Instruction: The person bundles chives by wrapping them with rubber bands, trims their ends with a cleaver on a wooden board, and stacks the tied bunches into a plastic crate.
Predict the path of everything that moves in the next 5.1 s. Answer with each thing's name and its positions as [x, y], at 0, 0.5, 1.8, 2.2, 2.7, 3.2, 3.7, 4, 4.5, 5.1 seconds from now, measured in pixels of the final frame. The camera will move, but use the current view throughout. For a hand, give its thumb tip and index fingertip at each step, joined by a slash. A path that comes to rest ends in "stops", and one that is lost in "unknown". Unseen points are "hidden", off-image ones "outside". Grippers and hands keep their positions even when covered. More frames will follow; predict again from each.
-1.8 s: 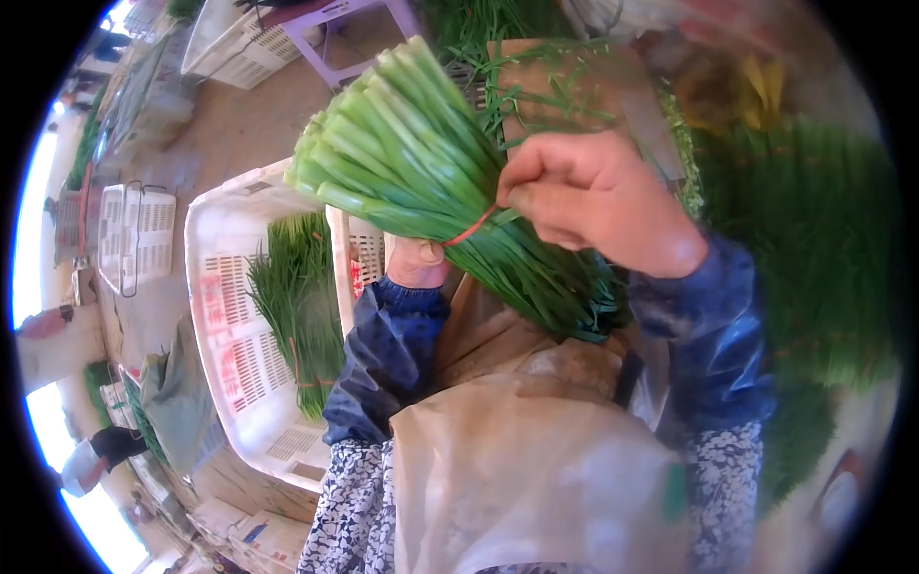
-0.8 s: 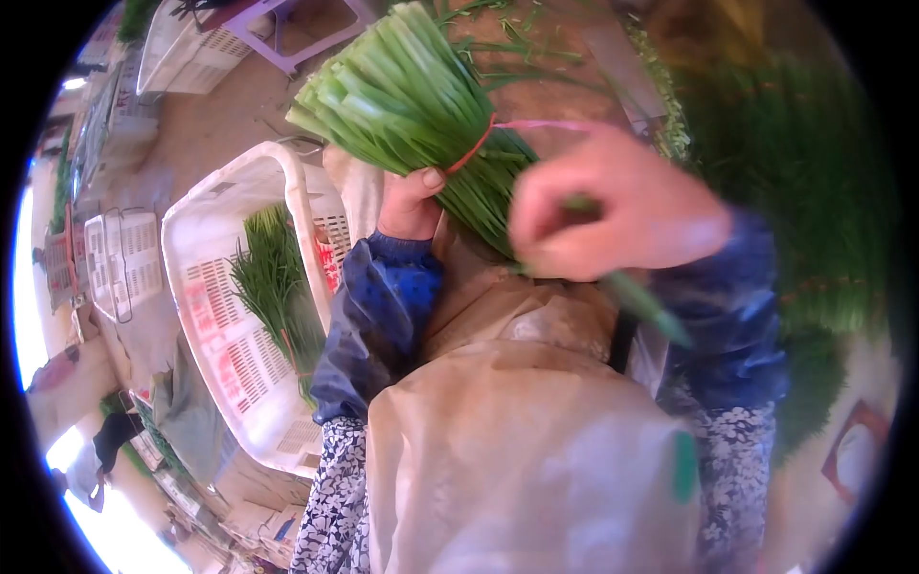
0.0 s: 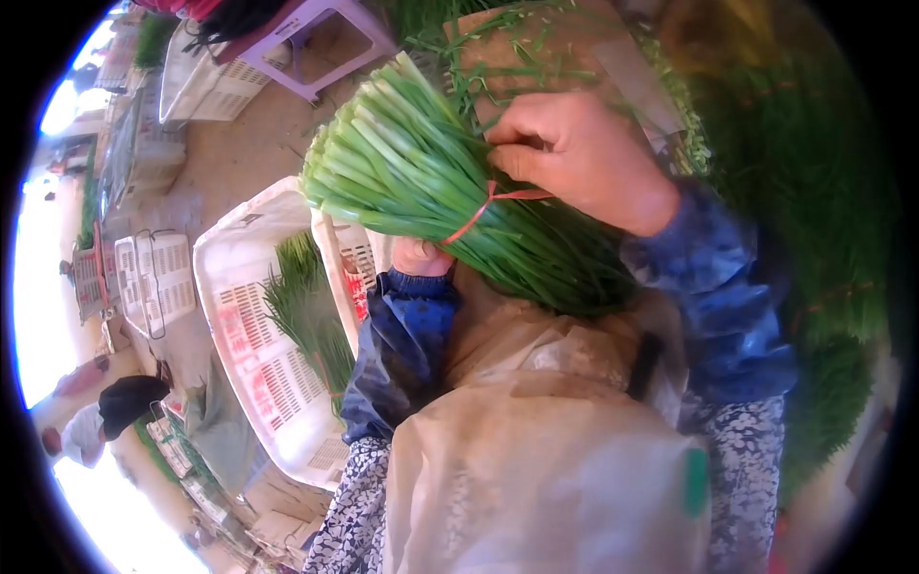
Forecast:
chive bunch with red tie: [459, 201] [467, 205] [470, 181] [478, 177] [480, 178] [477, 184] [490, 184] [484, 182] [497, 189] [305, 203]
left hand: [428, 252]/[440, 154] [433, 196]/[462, 141] [462, 195]/[469, 158] [473, 197]/[482, 160] [470, 195]/[478, 158] [475, 198]/[479, 160] [487, 201]/[490, 159] [479, 197]/[478, 152] [501, 214]/[514, 170] [280, 207]/[258, 151]
right hand: [494, 160]/[499, 148] [453, 104]/[445, 116] [463, 139]/[471, 138] [469, 55]/[469, 74] [525, 187]/[530, 167] [492, 150]/[493, 143] [481, 74]/[484, 104] [613, 122]/[611, 78] [536, 184]/[524, 183] [452, 137]/[435, 7]

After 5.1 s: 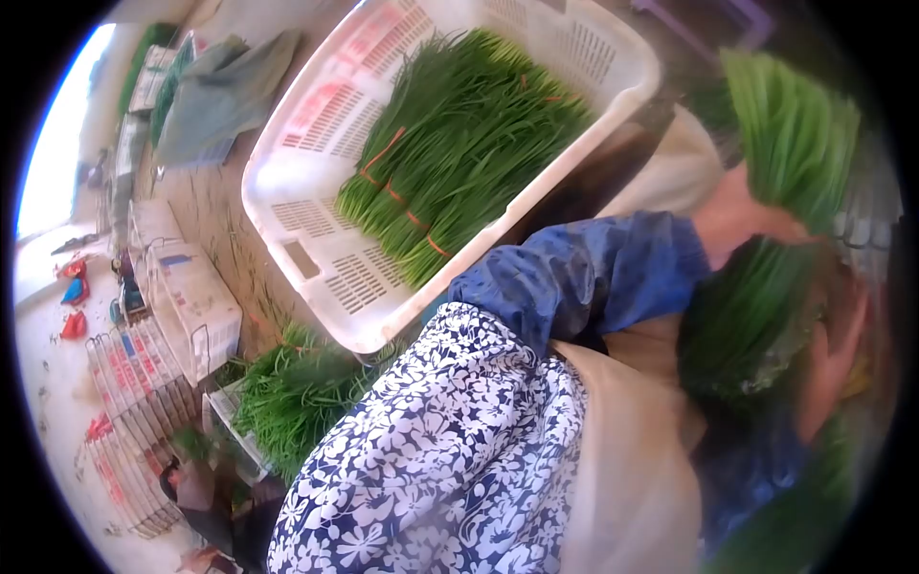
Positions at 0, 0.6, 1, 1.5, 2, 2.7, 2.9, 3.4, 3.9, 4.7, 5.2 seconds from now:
chive bunch with red tie: [783, 222] [596, 203] [610, 250] [678, 242] [800, 129] [740, 113] [724, 120] [436, 97] [409, 135] [409, 135] [391, 135]
chive bunch with red tie: [431, 98] [431, 98] [431, 98] [412, 114] [443, 149] [440, 134] [443, 128] [435, 155] [428, 182] [426, 185] [422, 193]
left hand: [809, 241]/[816, 175] [597, 307]/[604, 198] [509, 268]/[589, 175] [385, 152]/[374, 143] [422, 211]/[404, 181] [411, 199]/[411, 165] [421, 180]/[398, 161] [438, 194]/[404, 178] [446, 186]/[423, 198] [448, 195]/[413, 190] [452, 197]/[408, 188]
right hand: [815, 320]/[860, 276] [697, 283]/[688, 144] [668, 297]/[632, 201] [715, 283]/[706, 181] [867, 179]/[814, 63] [795, 144]/[736, 29] [787, 140]/[714, 36] [430, 52]/[353, 52] [404, 180]/[391, 175] [433, 171]/[426, 167] [372, 161]/[351, 155]

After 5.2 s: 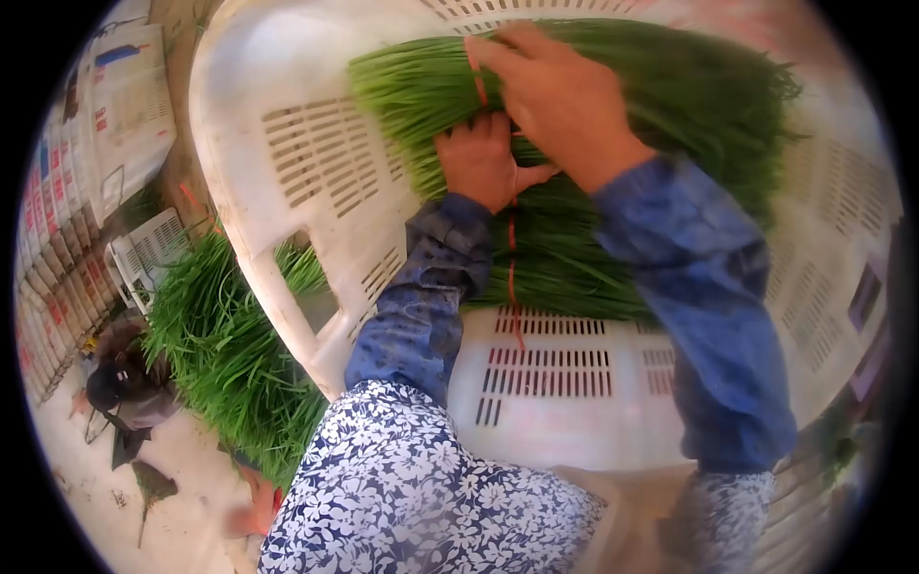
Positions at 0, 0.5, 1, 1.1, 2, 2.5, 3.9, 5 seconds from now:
chive bunch with red tie: [567, 69] [579, 77] [627, 62] [634, 62] [619, 64] hidden hidden hidden
chive bunch with red tie: hidden hidden hidden hidden hidden hidden [536, 522] outside
chive bunch with red tie: [524, 146] [529, 160] [583, 137] [583, 137] hidden hidden hidden hidden
steel cleaver: hidden hidden hidden hidden hidden [676, 502] [676, 502] [644, 511]
left hand: [551, 170]/[503, 117] [541, 160]/[502, 115] [539, 186]/[505, 118] [546, 141]/[511, 75] [689, 120]/[705, 75] [692, 88]/[687, 32] [748, 502]/[757, 500] outside
right hand: [513, 85]/[487, 51] [503, 89]/[474, 58] [591, 80]/[569, 54] [628, 88]/[608, 59] unknown

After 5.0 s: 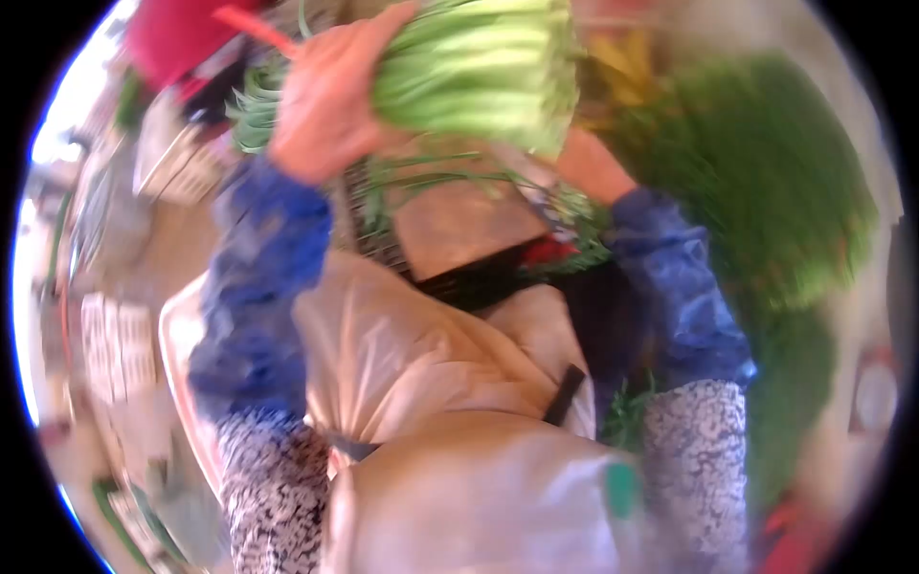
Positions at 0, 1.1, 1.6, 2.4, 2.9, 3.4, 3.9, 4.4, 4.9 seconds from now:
chive bunch with red tie: [416, 79] [398, 167] [401, 165] [402, 174] [407, 171] [431, 142] [409, 160] [415, 163] [407, 159]
steel cleaver: [531, 169] [585, 114] [523, 133] [502, 128] [507, 137] [502, 132] [514, 123] [462, 132] [466, 121]
left hand: [428, 103]/[428, 4] [477, 175]/[458, 119] [468, 182]/[456, 131] [468, 164]/[458, 138] [471, 169]/[459, 137] [449, 164]/[442, 111] [445, 175]/[438, 125] [449, 171]/[439, 128] [439, 162]/[429, 120]
right hand: [538, 152]/[537, 131] [584, 147]/[579, 154] [538, 171]/[544, 175] [510, 161]/[518, 163] [512, 167]/[516, 166] [517, 173]/[520, 156] [523, 155]/[533, 158] [484, 156]/[486, 159] [471, 162]/[484, 139]

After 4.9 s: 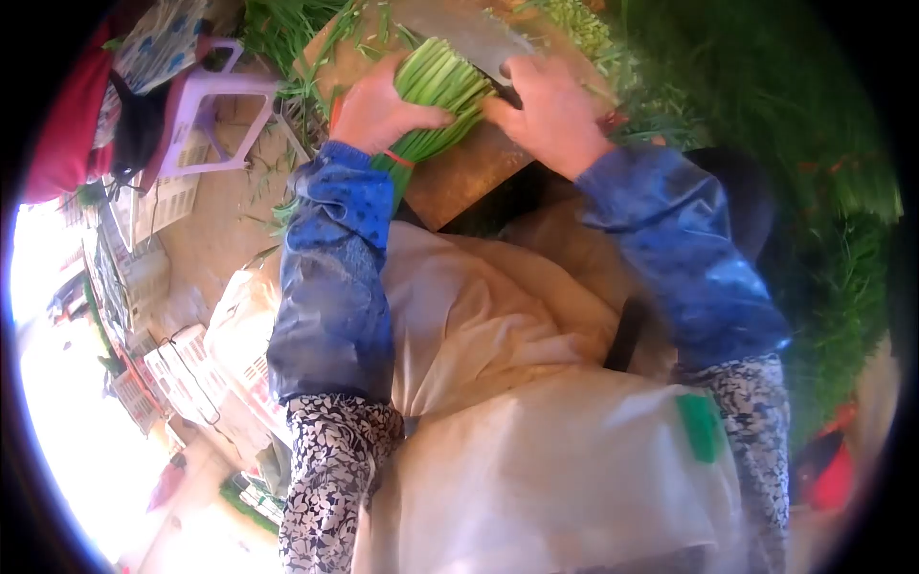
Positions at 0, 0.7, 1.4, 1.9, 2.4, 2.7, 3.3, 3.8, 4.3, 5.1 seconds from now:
chive bunch with red tie: [402, 126] [393, 127] [391, 127] [388, 125] [224, 224] [339, 251] [324, 295] [378, 302] [369, 307] [382, 305]
left hand: [448, 118]/[414, 56] [419, 142]/[376, 79] [420, 138]/[378, 77] [416, 139]/[374, 76] [154, 290]/[136, 251] [300, 326]/[275, 301] [334, 368]/[322, 304] [378, 371]/[344, 300] [375, 351]/[335, 288] [378, 323]/[330, 266]
right hand: [495, 106]/[503, 64] [497, 53]/[504, 42] [446, 103]/[473, 89] [514, 28]/[535, 30] [440, 133]/[447, 102] [380, 261]/[359, 244] [356, 246]/[345, 228] [418, 294]/[412, 277] [430, 346]/[420, 341] [444, 338]/[439, 332]

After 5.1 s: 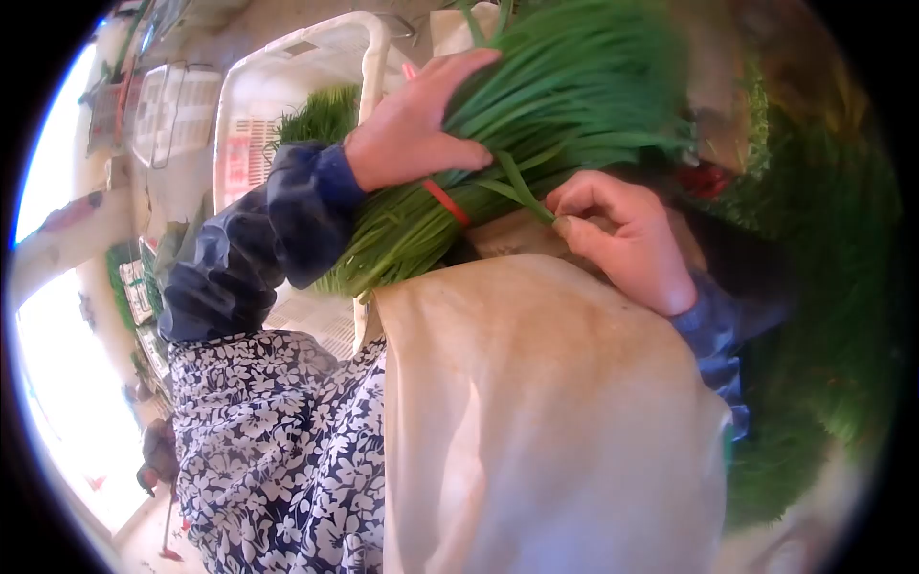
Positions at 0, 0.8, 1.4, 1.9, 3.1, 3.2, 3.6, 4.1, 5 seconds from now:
chive bunch with red tie: [503, 143] [473, 124] [477, 123] [501, 107] [485, 85] [483, 79] [492, 73] [471, 76] [482, 67]
left hand: [476, 156]/[496, 61] [448, 145]/[457, 53] [450, 141]/[462, 61] [459, 137]/[465, 63] [427, 79]/[405, 6] [430, 75]/[407, 5] [441, 96]/[424, 13] [421, 94]/[414, 10] [445, 103]/[406, 12]
right hand: [563, 226]/[566, 216] [486, 163]/[487, 153] [461, 186]/[455, 174] [447, 182]/[439, 166] [490, 201]/[502, 133] [496, 207]/[501, 141] [484, 192]/[485, 109] [518, 181]/[524, 99] [519, 173]/[523, 89]

